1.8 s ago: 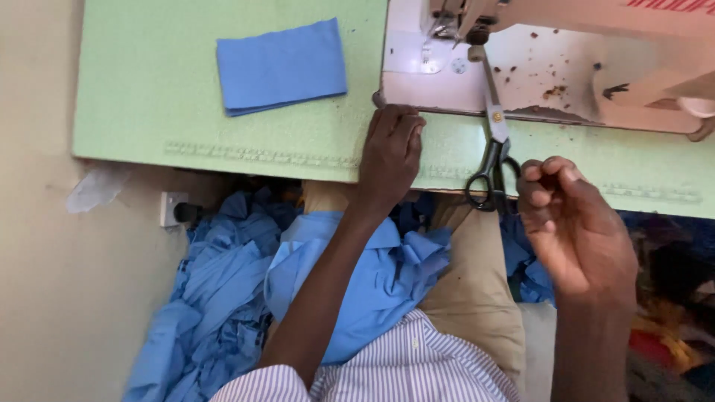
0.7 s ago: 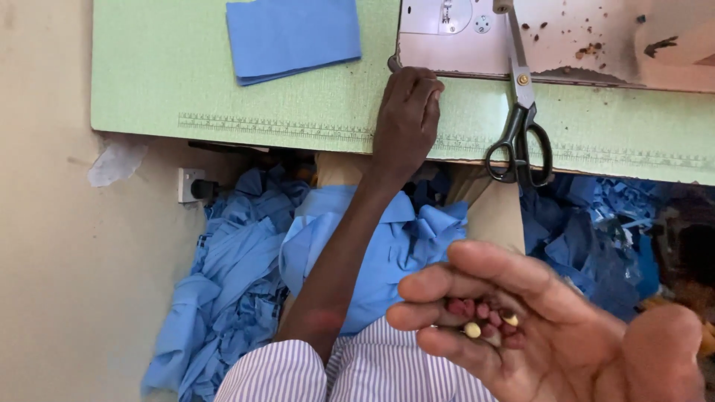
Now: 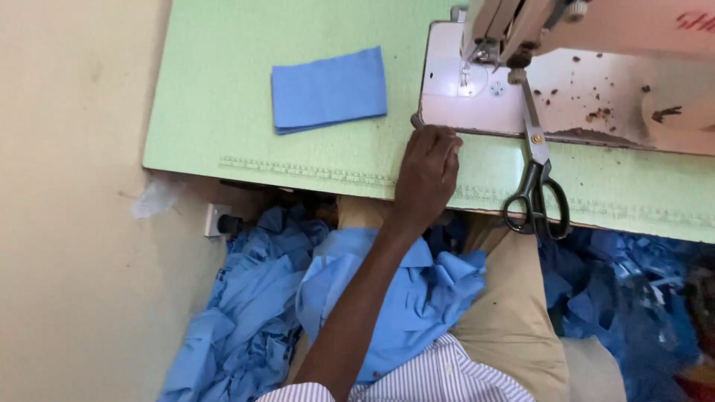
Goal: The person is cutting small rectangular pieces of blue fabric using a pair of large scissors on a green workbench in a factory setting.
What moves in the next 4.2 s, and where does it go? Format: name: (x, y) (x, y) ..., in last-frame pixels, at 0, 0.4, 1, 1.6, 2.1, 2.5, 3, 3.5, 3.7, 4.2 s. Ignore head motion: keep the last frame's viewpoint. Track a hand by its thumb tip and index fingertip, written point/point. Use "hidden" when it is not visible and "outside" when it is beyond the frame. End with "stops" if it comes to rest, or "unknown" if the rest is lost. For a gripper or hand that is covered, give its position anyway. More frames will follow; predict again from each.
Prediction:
brown peanut skin crumbs: (587, 106) (587, 106) (587, 106) (587, 106) (587, 106) (587, 106) (587, 106) (587, 106) (587, 94) (558, 89)

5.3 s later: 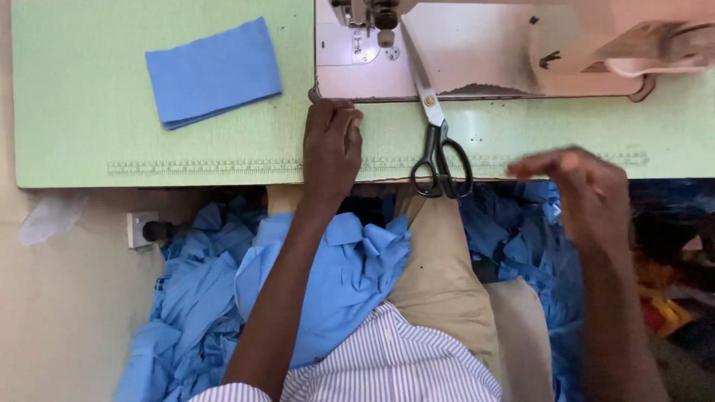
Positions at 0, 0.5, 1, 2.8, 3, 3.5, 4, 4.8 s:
large black-handled scissors: (433, 115) (433, 115) (430, 114) hidden hidden (483, 78) stops
blue fabric strip: hidden hidden hidden hidden hidden (339, 293) (345, 251) (319, 175)
left hand: (354, 119)/(361, 116) (351, 123)/(357, 118) (372, 127)/(358, 108) unknown
right hand: (555, 155)/(525, 169) (513, 194)/(514, 214) (414, 155)/(419, 122) (302, 220)/(305, 214) (366, 318)/(355, 285) (359, 284)/(361, 284) (375, 274)/(376, 255) (391, 274)/(386, 270)

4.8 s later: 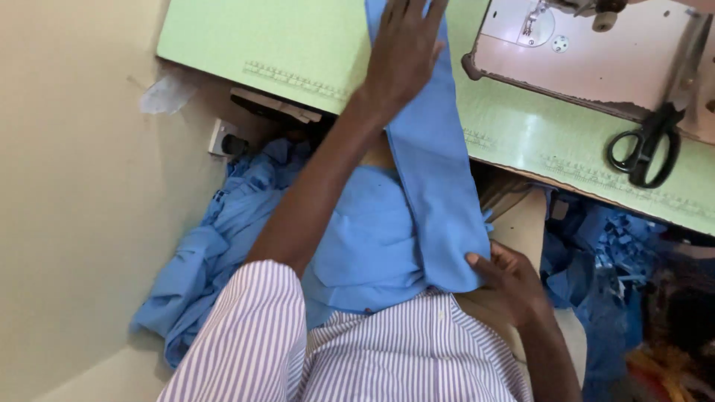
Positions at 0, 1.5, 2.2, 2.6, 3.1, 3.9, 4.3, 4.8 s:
blue fabric strip: (430, 140) (441, 112) (441, 144) (440, 134) (441, 105) (424, 71) (423, 61) (441, 62)
right hand: (470, 257)/(460, 253) (510, 166)/(482, 188) (474, 276)/(459, 282) (482, 268)/(506, 203) (481, 169)/(457, 146) (448, 139)/(461, 130) (407, 161)/(435, 116) (424, 175)/(435, 132)

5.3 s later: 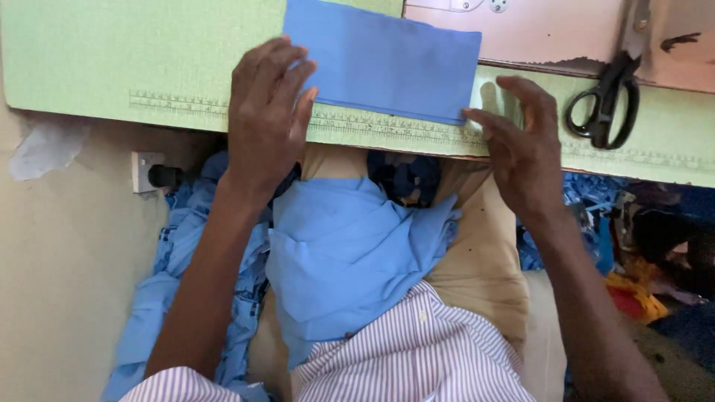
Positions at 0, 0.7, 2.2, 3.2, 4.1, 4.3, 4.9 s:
large black-handled scissors: (633, 47) (633, 47) hidden (417, 243) (398, 203) (383, 166) (370, 148)
blue fabric strip: (382, 61) (324, 74) (412, 89) (431, 91) (418, 86) stops
left hand: (317, 82)/(314, 61) (261, 98)/(262, 91) (348, 112)/(351, 129) (377, 122)/(376, 131) (359, 117)/(350, 122) (360, 113)/(351, 119) (360, 120)/(350, 125)
right hand: (488, 120)/(469, 108) (443, 124)/(410, 116) (545, 114)/(537, 105) (432, 293)/(426, 312) (411, 262)/(413, 282) (402, 229)/(400, 251) (389, 198)/(403, 233)

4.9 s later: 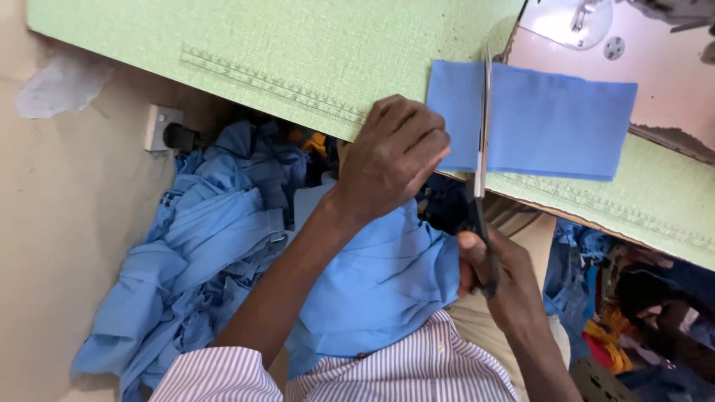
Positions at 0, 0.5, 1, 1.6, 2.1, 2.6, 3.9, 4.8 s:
large black-handled scissors: (480, 184) (561, 279) (500, 293) (486, 242) (489, 236) (483, 208) (470, 174) (535, 254)
blue fabric strip: (536, 123) (561, 133) (433, 69) (428, 93) (427, 96) (429, 103) (425, 129) (444, 122)
small blue fabric offcut: (456, 117) (437, 231) stops
left hand: (449, 139)/(442, 144) (543, 157)/(592, 90) (464, 105)/(468, 37) (464, 123)/(448, 63) (466, 122)/(448, 64) (455, 59)/(454, 3) (459, 97)/(456, 33) (469, 59)/(471, 66)
right hand: (461, 231)/(460, 267) (530, 324)/(507, 338) (515, 339)/(483, 363) (455, 303)/(468, 309) (463, 302)/(475, 317) (454, 274)/(472, 277) (438, 240)/(460, 260) (501, 313)/(500, 321)

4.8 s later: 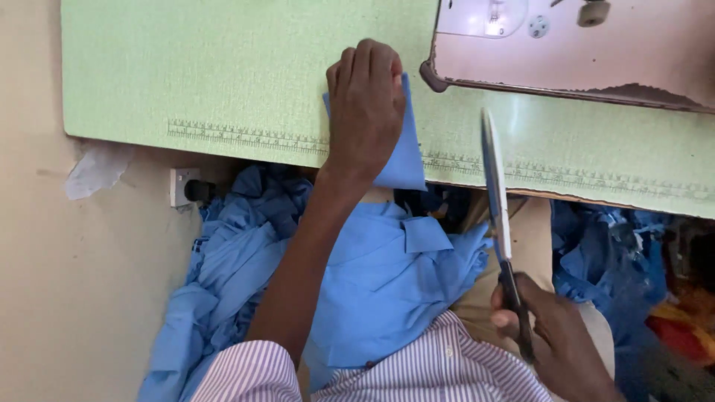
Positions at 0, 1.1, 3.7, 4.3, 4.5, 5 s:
large black-handled scissors: (502, 240) (645, 103) (631, 145) stops
blue fabric strip: (385, 134) (388, 89) hidden hidden hidden hidden
blue fabric strip: hidden hidden hidden (394, 315) (373, 331) (405, 183)
left hand: (391, 76)/(394, 81) (374, 49)/(381, 29) unknown
right hand: (492, 305)/(498, 314) (611, 168)/(648, 171) (417, 271)/(418, 262) (457, 295)/(460, 286) (493, 368)/(477, 322) (455, 294)/(447, 276)

